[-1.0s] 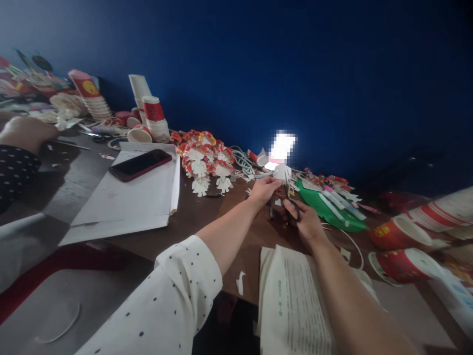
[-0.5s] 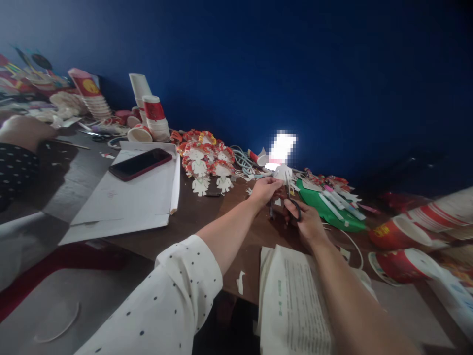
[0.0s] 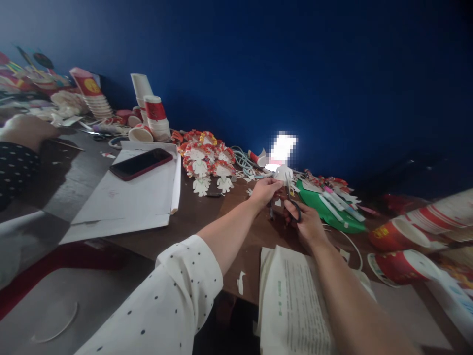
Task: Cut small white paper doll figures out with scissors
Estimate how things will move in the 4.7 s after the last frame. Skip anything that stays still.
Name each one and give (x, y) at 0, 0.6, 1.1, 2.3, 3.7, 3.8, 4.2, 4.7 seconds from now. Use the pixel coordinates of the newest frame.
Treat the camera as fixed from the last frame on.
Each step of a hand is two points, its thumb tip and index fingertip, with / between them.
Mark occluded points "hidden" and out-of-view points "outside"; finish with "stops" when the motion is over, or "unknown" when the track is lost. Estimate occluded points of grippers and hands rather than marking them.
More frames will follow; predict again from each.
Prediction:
white paper doll cutout: (284, 176) (285, 176) (286, 177) (288, 177) (288, 179) (289, 178) (295, 180) (296, 182)
left hand: (284, 181)/(280, 185) (285, 182)/(280, 187) (287, 183)/(280, 188) (287, 185)/(282, 188) stops

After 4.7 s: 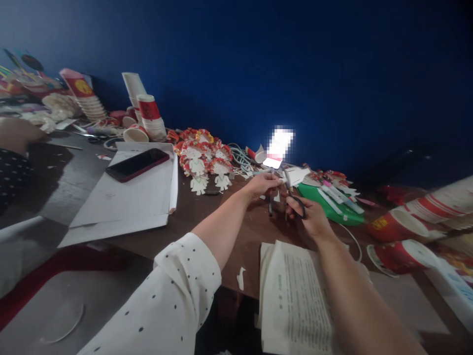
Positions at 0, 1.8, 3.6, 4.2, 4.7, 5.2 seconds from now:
black-handled scissors: (291, 196) (291, 198) (291, 198) (286, 206) (312, 193) (316, 191)
white paper doll cutout: (294, 177) (294, 183) (292, 186) (266, 163) (294, 191) (297, 190)
left hand: (288, 181)/(279, 183) (286, 182)/(279, 183) (283, 178)/(279, 183) (259, 164)/(256, 168) (287, 186)/(282, 189) (288, 186)/(286, 188)
right hand: (286, 198)/(287, 208) (284, 198)/(285, 209) (284, 199)/(285, 210) (278, 205)/(274, 204) (291, 192)/(299, 189) (295, 191)/(303, 189)

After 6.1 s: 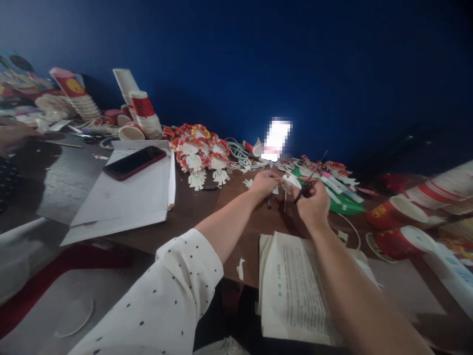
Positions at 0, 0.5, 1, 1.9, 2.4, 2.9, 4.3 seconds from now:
black-handled scissors: (308, 181) (311, 183) (328, 180) (288, 189) stops
white paper doll cutout: (290, 182) (292, 183) (302, 184) (274, 158) (280, 162) stops
left hand: (282, 180)/(281, 181) (282, 172)/(283, 169) (290, 187)/(287, 188) (276, 165)/(271, 166) (283, 168)/(275, 169) stops
right hand: (290, 184)/(299, 179) (294, 186)/(302, 180) (307, 182)/(316, 177) (278, 189)/(277, 192) (279, 190)/(276, 189) (280, 189)/(278, 193) (282, 188)/(278, 192)

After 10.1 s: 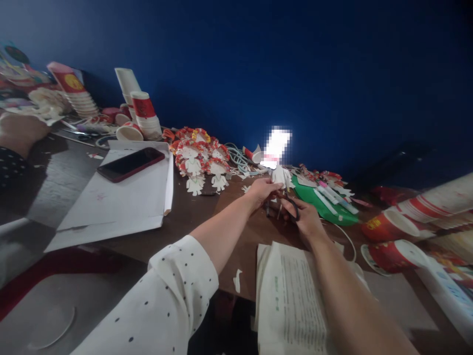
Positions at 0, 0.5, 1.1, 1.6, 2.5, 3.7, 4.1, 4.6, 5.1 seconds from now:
black-handled scissors: (286, 198) (287, 199) (287, 200) (287, 198) (287, 198) (287, 197) (287, 196) (312, 192) (314, 191)
white paper doll cutout: (282, 177) (282, 177) (282, 178) (282, 177) (283, 178) (280, 181) (275, 176) (286, 186) (288, 188)
left hand: (287, 184)/(280, 186) (285, 185)/(280, 186) (282, 185)/(279, 186) (289, 184)/(280, 186) (289, 185)/(280, 188) (287, 186)/(275, 189) (282, 179)/(272, 184) (292, 191)/(277, 193) (294, 194)/(282, 194)
right hand: (280, 199)/(276, 202) (281, 200)/(279, 208) (282, 199)/(282, 209) (284, 197)/(281, 205) (281, 197)/(282, 209) (283, 196)/(281, 205) (284, 197)/(281, 196) (298, 194)/(302, 188) (297, 196)/(302, 189)

